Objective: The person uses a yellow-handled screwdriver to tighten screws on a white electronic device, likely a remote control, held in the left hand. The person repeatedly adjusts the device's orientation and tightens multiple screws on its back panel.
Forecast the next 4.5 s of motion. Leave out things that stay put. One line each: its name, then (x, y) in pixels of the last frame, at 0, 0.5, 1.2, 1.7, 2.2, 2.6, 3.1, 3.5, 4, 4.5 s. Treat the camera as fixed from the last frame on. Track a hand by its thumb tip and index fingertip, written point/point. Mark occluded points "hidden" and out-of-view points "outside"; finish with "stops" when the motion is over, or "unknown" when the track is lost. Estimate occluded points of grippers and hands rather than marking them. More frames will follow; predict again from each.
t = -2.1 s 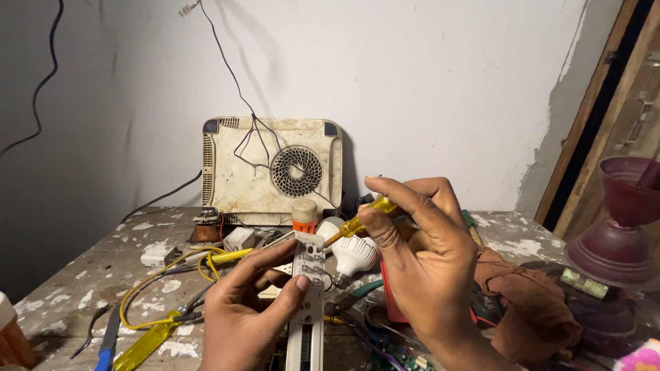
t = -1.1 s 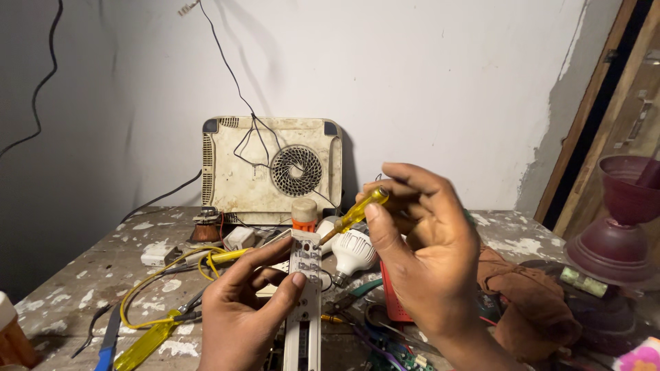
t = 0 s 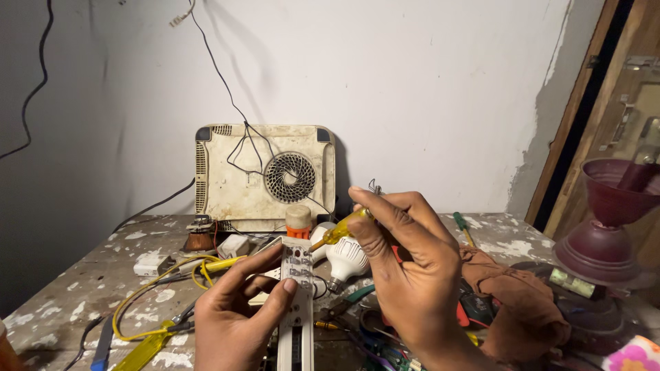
yellow-handled screwdriver: (341, 229) (342, 227) (342, 224) (345, 225) (346, 224) (347, 226) (351, 234) (354, 236) (353, 236) (392, 282)
white electronic device casing: (297, 311) (294, 311) (296, 316) (296, 312) (298, 312) (298, 313) (297, 313) (304, 317) (310, 314) (313, 312)
left hand: (289, 287)/(277, 251) (287, 284)/(275, 248) (289, 286)/(278, 247) (291, 284)/(278, 245) (292, 283)/(279, 247) (292, 284)/(281, 246) (290, 288)/(278, 246) (299, 289)/(286, 250) (304, 288)/(291, 246) (307, 282)/(286, 239)
right hand: (352, 224)/(356, 189) (357, 214)/(356, 179) (363, 217)/(359, 190) (375, 211)/(365, 182) (374, 212)/(366, 178) (369, 208)/(369, 171) (368, 215)/(359, 183) (358, 227)/(362, 194) (361, 230)/(358, 199) (377, 218)/(376, 228)

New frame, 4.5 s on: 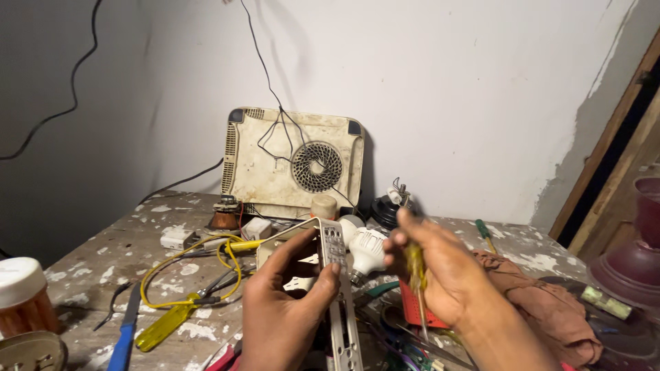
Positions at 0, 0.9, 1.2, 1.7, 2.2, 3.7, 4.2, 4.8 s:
yellow-handled screwdriver: (418, 280) hidden hidden (397, 279) (372, 289) (380, 228) (362, 236) (367, 228)
white electronic device casing: (339, 301) (371, 302) (369, 303) (359, 281) (338, 283) (300, 311) (288, 303) (293, 295)
left hand: (337, 270)/(317, 226) (302, 247)/(291, 219) (333, 261)/(327, 243) (345, 258)/(336, 238) (335, 252)/(328, 243) (305, 260)/(304, 252) (288, 253)/(289, 246) (292, 250)/(293, 243)
right hand: (408, 215)/(406, 225) (386, 260)/(386, 257) (379, 266)/(376, 256) (354, 289)/(359, 243) (321, 304)/(346, 236) (398, 228)/(401, 194) (372, 248)/(387, 196) (379, 237)/(401, 184)

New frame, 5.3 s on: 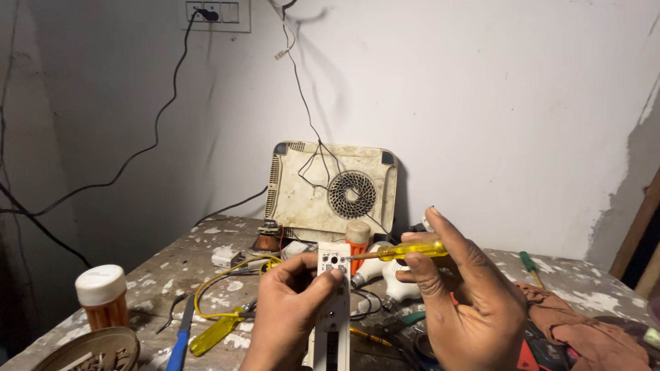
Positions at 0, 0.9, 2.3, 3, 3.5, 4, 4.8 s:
yellow-handled screwdriver: (400, 251) (395, 252) (418, 245) (416, 248) (416, 250) (417, 250) (405, 248)
white electronic device casing: (334, 312) (334, 319) (356, 325) (351, 324) (358, 328) (364, 327) (342, 323)
left hand: (336, 271)/(338, 267) (322, 268)/(329, 266) (343, 277)/(350, 273) (341, 276)/(347, 270) (348, 283)/(352, 275) (357, 282)/(360, 271) (328, 273)/(331, 269)
right hand: (413, 255)/(430, 213) (398, 256)/(419, 206) (421, 244)/(438, 188) (420, 246)/(435, 194) (424, 246)/(435, 200) (427, 249)/(435, 205) (400, 243)/(414, 202)

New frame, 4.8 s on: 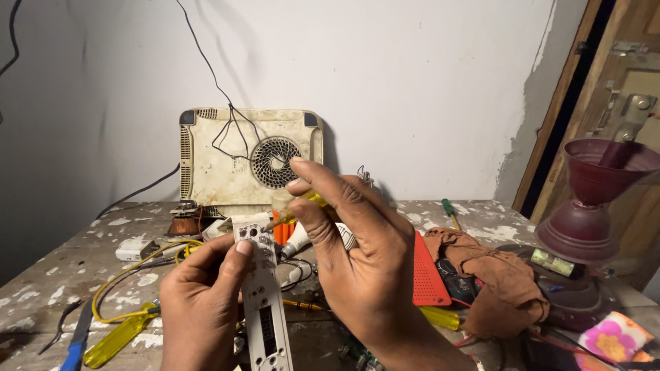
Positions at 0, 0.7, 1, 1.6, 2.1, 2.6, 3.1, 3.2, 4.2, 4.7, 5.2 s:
yellow-handled screwdriver: (297, 207) (314, 206) (318, 198) (314, 201) (310, 201) (301, 204) (297, 211) (299, 210) (313, 212) (307, 213) (303, 212)
white electronic device casing: (263, 296) (282, 294) (284, 296) (279, 295) (276, 294) (270, 294) (264, 295) (265, 294) (273, 293) (270, 295) (271, 289)
left hand: (242, 247)/(248, 241) (268, 248)/(275, 242) (273, 247)/(280, 239) (265, 247)/(273, 239) (263, 245)/(271, 237) (255, 247)/(262, 238) (245, 243)/(252, 235) (245, 246)/(252, 239) (258, 245)/(264, 235) (254, 244)/(263, 237) (260, 243)/(266, 234)
right hand: (293, 203)/(301, 155) (320, 204)/(325, 152) (329, 194)/(335, 149) (328, 197)/(327, 149) (328, 202)/(333, 158) (325, 205)/(322, 163) (303, 205)/(312, 159) (314, 200)/(316, 164) (328, 197)/(332, 161) (313, 199)/(321, 170) (310, 207)/(313, 172)

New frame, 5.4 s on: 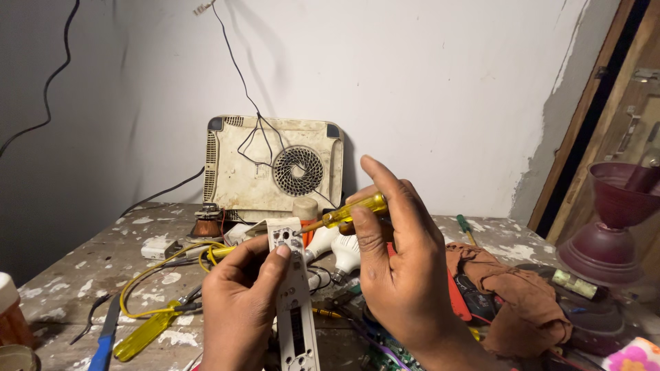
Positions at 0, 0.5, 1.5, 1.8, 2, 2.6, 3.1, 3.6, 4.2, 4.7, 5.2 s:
yellow-handled screwdriver: (343, 215) (344, 218) (339, 215) (342, 214) (339, 213) (315, 206) (316, 199) (321, 200) (306, 204) (311, 201) (313, 203)
white electronic device casing: (292, 296) (293, 295) (291, 296) (295, 296) (293, 294) (287, 297) (281, 296) (285, 293) (283, 291) stops
left hand: (282, 251)/(285, 240) (279, 249)/(284, 241) (279, 251)/(281, 240) (284, 247)/(287, 239) (281, 243)/(289, 238) (275, 228)/(284, 229) (269, 234)/(280, 233) (272, 235)/(281, 234) (269, 234)/(282, 235) (264, 236)/(275, 239) (270, 238)/(281, 236)
right hand: (355, 212)/(366, 165) (364, 204)/(376, 158) (376, 204)/(370, 169) (366, 204)/(363, 170) (364, 202)/(357, 182) (325, 190)/(334, 176) (317, 186)/(325, 161) (326, 187)/(335, 162) (312, 197)/(316, 157) (307, 204)/(325, 143) (325, 197)/(322, 144)

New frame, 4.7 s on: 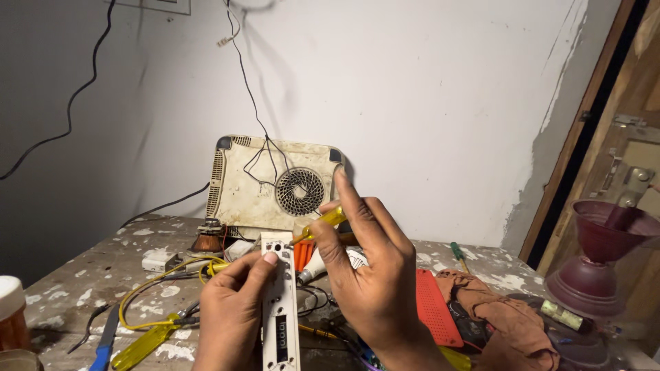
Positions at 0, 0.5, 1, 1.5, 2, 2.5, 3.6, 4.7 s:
yellow-handled screwdriver: (320, 225) (322, 226) (331, 222) (331, 227) (330, 230) (334, 228) (330, 226) (343, 231)
white electronic device casing: (279, 306) (282, 307) (291, 306) (291, 310) (291, 308) (293, 312) (287, 312) (281, 312)
left hand: (268, 256)/(277, 259) (274, 258)/(283, 256) (281, 262)/(290, 258) (283, 262)/(291, 260) (284, 260)/(293, 256) (286, 266)/(295, 262) (277, 264)/(285, 259) (271, 267)/(274, 262)
right hand: (315, 227)/(336, 173) (333, 221)/(334, 173) (348, 217)/(344, 177) (343, 218)/(346, 185) (339, 216)/(341, 186) (351, 213)/(345, 186) (342, 215)/(337, 183) (316, 227)/(336, 219)

